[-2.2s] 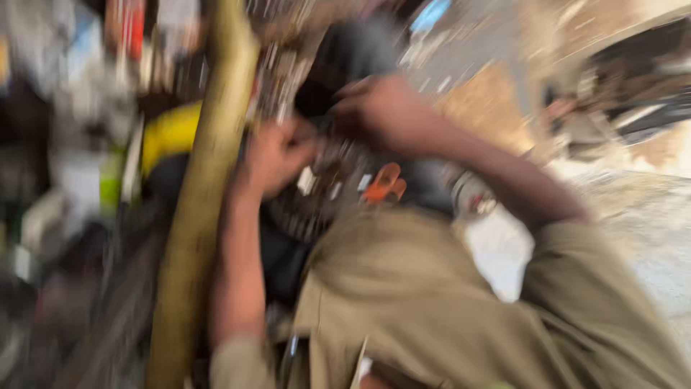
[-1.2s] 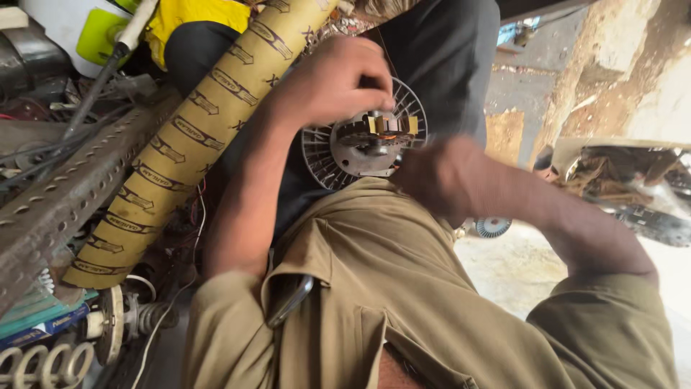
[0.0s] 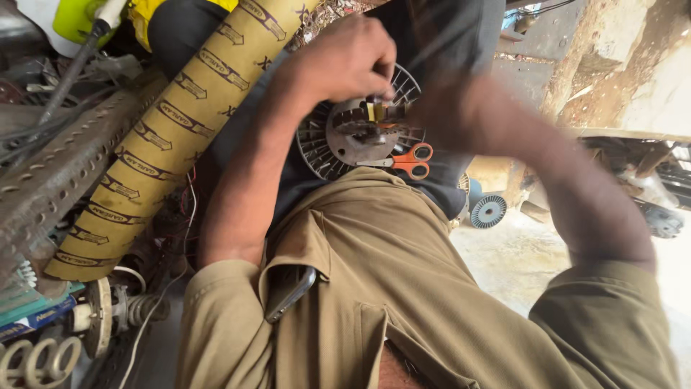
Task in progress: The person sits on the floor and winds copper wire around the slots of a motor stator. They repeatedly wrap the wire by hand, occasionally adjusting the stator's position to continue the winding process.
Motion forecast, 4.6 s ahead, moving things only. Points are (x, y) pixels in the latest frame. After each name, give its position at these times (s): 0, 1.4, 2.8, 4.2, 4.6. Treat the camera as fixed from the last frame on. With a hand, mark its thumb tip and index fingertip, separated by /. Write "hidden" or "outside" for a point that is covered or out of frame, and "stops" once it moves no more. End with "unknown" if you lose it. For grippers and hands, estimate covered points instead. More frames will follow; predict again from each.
motor stator with metal shaft: (374, 113) (394, 111) (397, 100) (380, 120) (388, 120)
thin copper wire: (416, 38) hidden (380, 110) hidden (397, 23)
left hand: (415, 79)/(402, 63) (392, 118)/(390, 108) (372, 108)/(366, 110) (419, 81)/(402, 66) (380, 152)/(376, 139)
right hand: (418, 119)/(411, 109) (411, 150)/(402, 144) (395, 64)/(394, 49) (429, 90)/(424, 83) (388, 104)/(389, 97)

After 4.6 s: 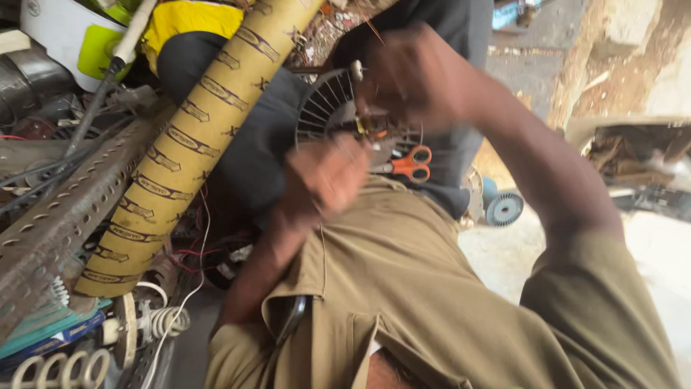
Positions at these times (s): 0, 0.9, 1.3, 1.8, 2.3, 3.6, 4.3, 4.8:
motor stator with metal shaft: (373, 128) (366, 125) (385, 110) (371, 130) (378, 113) (385, 114) (373, 114) (370, 127)
thin copper wire: (375, 32) (376, 97) (377, 120) (390, 40) (364, 30) (377, 43) (391, 123) (381, 131)
left hand: (367, 159)/(362, 147) (392, 92)/(377, 79) (365, 128)/(354, 139) (369, 150)/(369, 143) (392, 103)/(392, 96) (376, 111)/(374, 104) (386, 91)/(382, 81) (392, 80)/(381, 67)
right hand: (373, 112)/(373, 104) (403, 89)/(404, 88) (391, 81)/(387, 74) (386, 128)/(382, 124) (421, 169)/(425, 165) (407, 167)/(412, 159) (407, 170)/(410, 159) (414, 86)/(409, 77)

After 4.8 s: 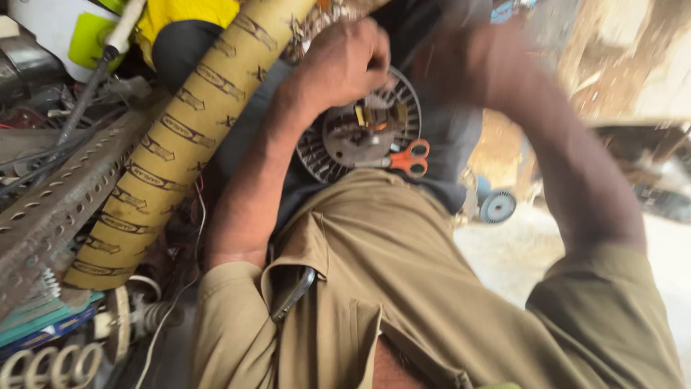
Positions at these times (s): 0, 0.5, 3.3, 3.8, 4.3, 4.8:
motor stator with metal shaft: (375, 117) (382, 117) (383, 103) (374, 106) (379, 104) (393, 106)
left hand: (398, 71)/(388, 57) (375, 98)/(362, 99) (368, 124)/(369, 104) (367, 118)/(365, 111) (371, 117)/(370, 108) (362, 101)/(362, 90)
right hand: (419, 77)/(415, 69) (393, 57)/(388, 48) unknown

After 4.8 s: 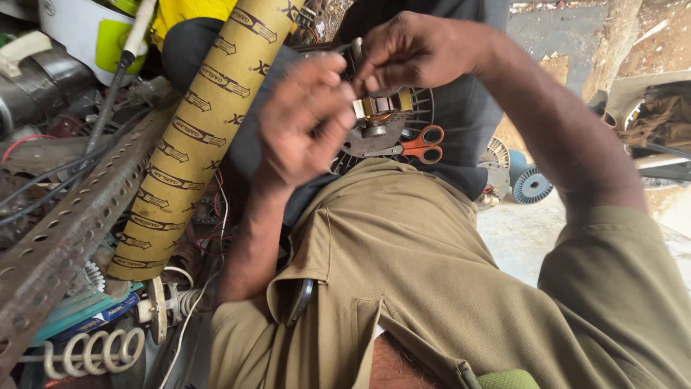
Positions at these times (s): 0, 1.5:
motor stator with metal shaft: (381, 105) (369, 113)
left hand: (349, 102)/(347, 91) (373, 81)/(357, 75)
right hand: (381, 90)/(367, 87) (407, 57)/(406, 50)

